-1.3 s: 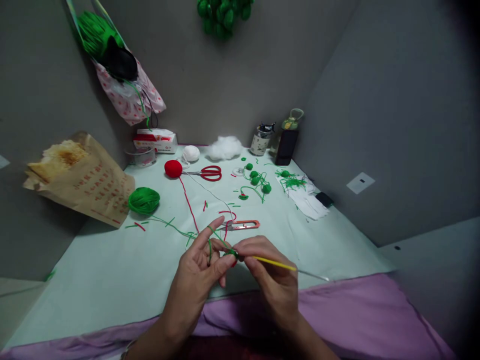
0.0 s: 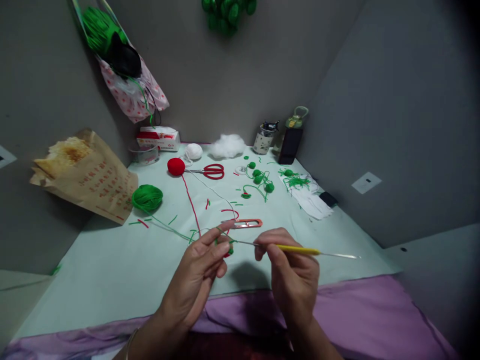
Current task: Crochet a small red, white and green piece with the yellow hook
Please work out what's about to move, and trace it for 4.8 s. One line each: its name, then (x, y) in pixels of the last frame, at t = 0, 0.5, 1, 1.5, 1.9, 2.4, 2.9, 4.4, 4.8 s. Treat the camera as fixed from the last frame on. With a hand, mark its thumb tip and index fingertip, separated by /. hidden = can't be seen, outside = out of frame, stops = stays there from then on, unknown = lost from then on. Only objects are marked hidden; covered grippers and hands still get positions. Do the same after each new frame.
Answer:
yellow crochet hook: (295, 249) (276, 244) (286, 255) (263, 249) (299, 349) (266, 303) (254, 297) (261, 305) (262, 307)
small red, white and green crochet piece: (227, 248) (234, 250) (228, 260) (225, 281) (248, 346) (215, 327) (206, 319) (213, 326) (216, 325)
green yarn ball: (147, 198) (147, 198) (147, 198) (147, 198) (147, 198) (149, 202) (151, 197) (195, 196) (198, 194)
left hand: (239, 243)/(236, 223) (242, 247)/(237, 219) (239, 243)/(238, 226) (237, 260)/(228, 262) outside/(234, 330) (217, 306)/(217, 298) (209, 302)/(209, 295) (218, 306)/(217, 298) (220, 309)/(219, 301)
right hand: (259, 247)/(250, 244) (254, 239)/(244, 241) (254, 248)/(245, 244) (241, 258)/(236, 248) (178, 214)/(161, 208) (162, 199)/(149, 199) (159, 201)/(156, 199) (185, 166)/(181, 171) (201, 199)/(190, 189)

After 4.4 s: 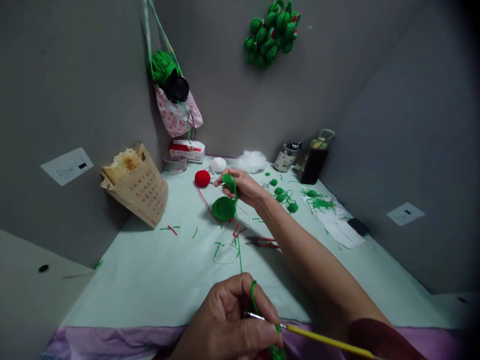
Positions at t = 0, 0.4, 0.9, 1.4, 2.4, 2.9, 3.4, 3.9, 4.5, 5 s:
yellow crochet hook: (329, 340) (330, 343) (297, 294) (332, 298) (339, 294) (329, 277) (324, 270) (335, 255) (342, 296) (334, 293)
small red, white and green crochet piece: (276, 352) (279, 352) (248, 312) (285, 296) (274, 290) (279, 297) (284, 295) (267, 272) (269, 271) (272, 273)
green yarn ball: (223, 209) (224, 206) (232, 157) stops
left hand: (285, 332)/(269, 322) (290, 336)/(271, 326) (249, 282)/(243, 284) (292, 275)/(285, 272) (288, 272)/(280, 247) (293, 277)/(281, 244) (295, 284)/(285, 250) (273, 257)/(265, 240) (270, 256)/(263, 238) (266, 260)/(263, 240)
right hand: (220, 180)/(215, 184) (229, 212)/(218, 201) (270, 205)/(248, 202) (306, 290)/(287, 271) (299, 273)/(294, 265) (298, 267)/(290, 268) (297, 262)/(287, 262) (316, 246)/(307, 250) (306, 283)/(296, 282) (301, 279)/(291, 277)

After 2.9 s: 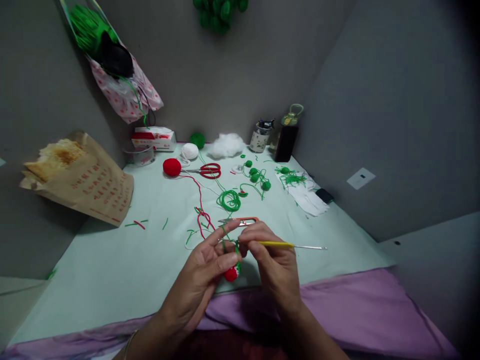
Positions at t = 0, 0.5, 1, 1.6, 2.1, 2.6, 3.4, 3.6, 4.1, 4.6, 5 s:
yellow crochet hook: (275, 244) (272, 238) (285, 222) (285, 259) (281, 257) (273, 244) (271, 280) (265, 289) (279, 263) (282, 260) (271, 250)
small red, white and green crochet piece: (232, 271) (238, 268) (227, 249) (228, 249) (231, 249) (234, 248) (229, 244) (232, 241) (231, 245) (233, 250) (233, 257)
left hand: (243, 250)/(240, 221) (248, 256)/(243, 226) (229, 235)/(228, 220) (226, 234)/(225, 218) (224, 238)/(225, 220) (226, 240)/(227, 221) (224, 233)/(224, 228) (228, 234)/(224, 223) (229, 243)/(230, 226) (230, 249)/(231, 231) (237, 251)/(227, 218)
right hand: (249, 240)/(240, 242) (248, 235)/(240, 237) (270, 218)/(262, 223) (258, 253)/(245, 254) (255, 250)/(243, 251) (252, 240)/(244, 245) (243, 258)/(232, 251) (243, 261)/(234, 253) (249, 254)/(241, 252) (252, 254)/(242, 256) (249, 250)/(238, 253)

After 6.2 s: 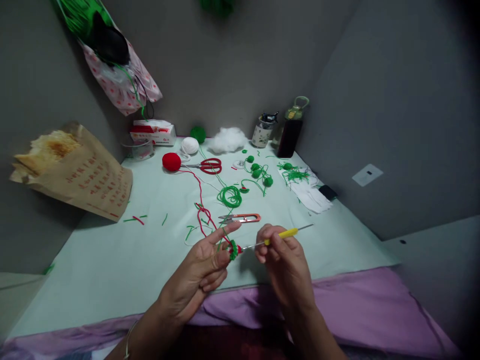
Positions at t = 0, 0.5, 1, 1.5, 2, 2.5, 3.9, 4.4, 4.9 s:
yellow crochet hook: (281, 236) (283, 244) (290, 254) (272, 253) (259, 259) (271, 251) (269, 253) (260, 260) (265, 254)
small red, white and green crochet piece: (234, 250) (240, 246) (240, 252) (235, 246) (236, 243) (240, 247) (242, 241) (234, 247) (234, 252)
left hand: (236, 250)/(239, 226) (239, 242)/(240, 230) (247, 249)/(245, 231) (242, 243)/(238, 238) (233, 237)/(232, 229) (235, 240)/(234, 226) (224, 237)/(226, 223) (232, 242)/(230, 221) (233, 241)/(230, 220)
right hand: (272, 231)/(265, 237) (258, 242)/(249, 244) (256, 237)/(250, 233) (240, 245)/(238, 241) (235, 248)/(236, 241) (241, 236)/(239, 242) (245, 234)/(243, 237) (237, 246)/(237, 242) (238, 247)/(240, 244)

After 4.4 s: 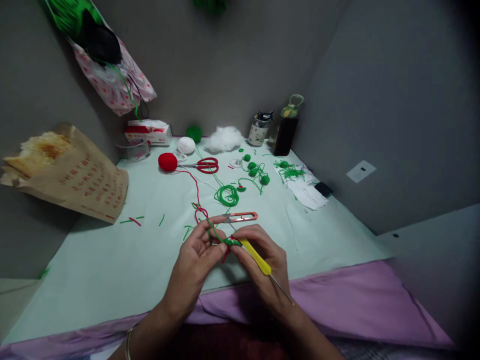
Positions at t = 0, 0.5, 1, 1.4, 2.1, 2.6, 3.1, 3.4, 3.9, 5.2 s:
yellow crochet hook: (257, 257) (262, 251) (262, 246) (269, 248) (270, 246) (269, 247) (265, 237) (251, 219) (231, 208) (230, 208)
small red, white and green crochet piece: (231, 245) (231, 250) (232, 249) (236, 238) (239, 235) (237, 235) (235, 233) (225, 231) (216, 215) (222, 222)
left hand: (229, 240)/(226, 220) (230, 240)/(226, 219) (230, 242)/(228, 221) (232, 244)/(222, 224) (231, 243)/(222, 223) (230, 242)/(226, 219) (233, 241)/(227, 217) (226, 218)/(225, 207) (217, 207)/(212, 203) (226, 224)/(225, 225)
right hand: (234, 244)/(233, 241) (234, 245)/(236, 242) (236, 244)/(239, 243) (240, 237)/(243, 236) (242, 234)/(245, 234) (241, 234)/(244, 234) (238, 232)/(241, 231) (226, 226)/(227, 219) (212, 220)/(214, 234) (228, 213)/(229, 221)

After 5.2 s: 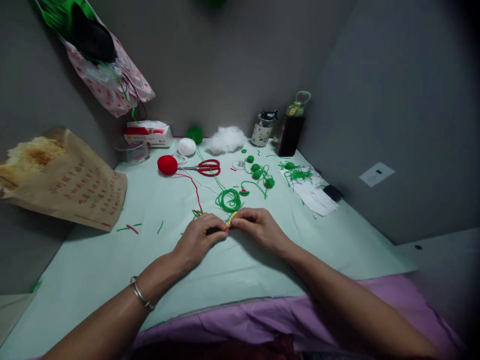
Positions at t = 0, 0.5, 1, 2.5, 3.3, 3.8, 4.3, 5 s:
small red, white and green crochet piece: (224, 232) (224, 235) (217, 237) (219, 234) (217, 238) stops
left hand: (229, 233)/(228, 234) (225, 233)/(229, 238) (224, 226)/(225, 238) (218, 229)/(218, 236) (217, 229)/(216, 237) (219, 230)/(218, 241) (214, 233)/(213, 240) (214, 247)/(224, 249)
right hand: (230, 223)/(231, 231) (231, 219)/(234, 227) (228, 236)/(220, 243) (223, 229)/(216, 231) (219, 237)/(220, 240) (220, 236)/(217, 241) (229, 238)/(228, 247) (227, 244)/(225, 250)

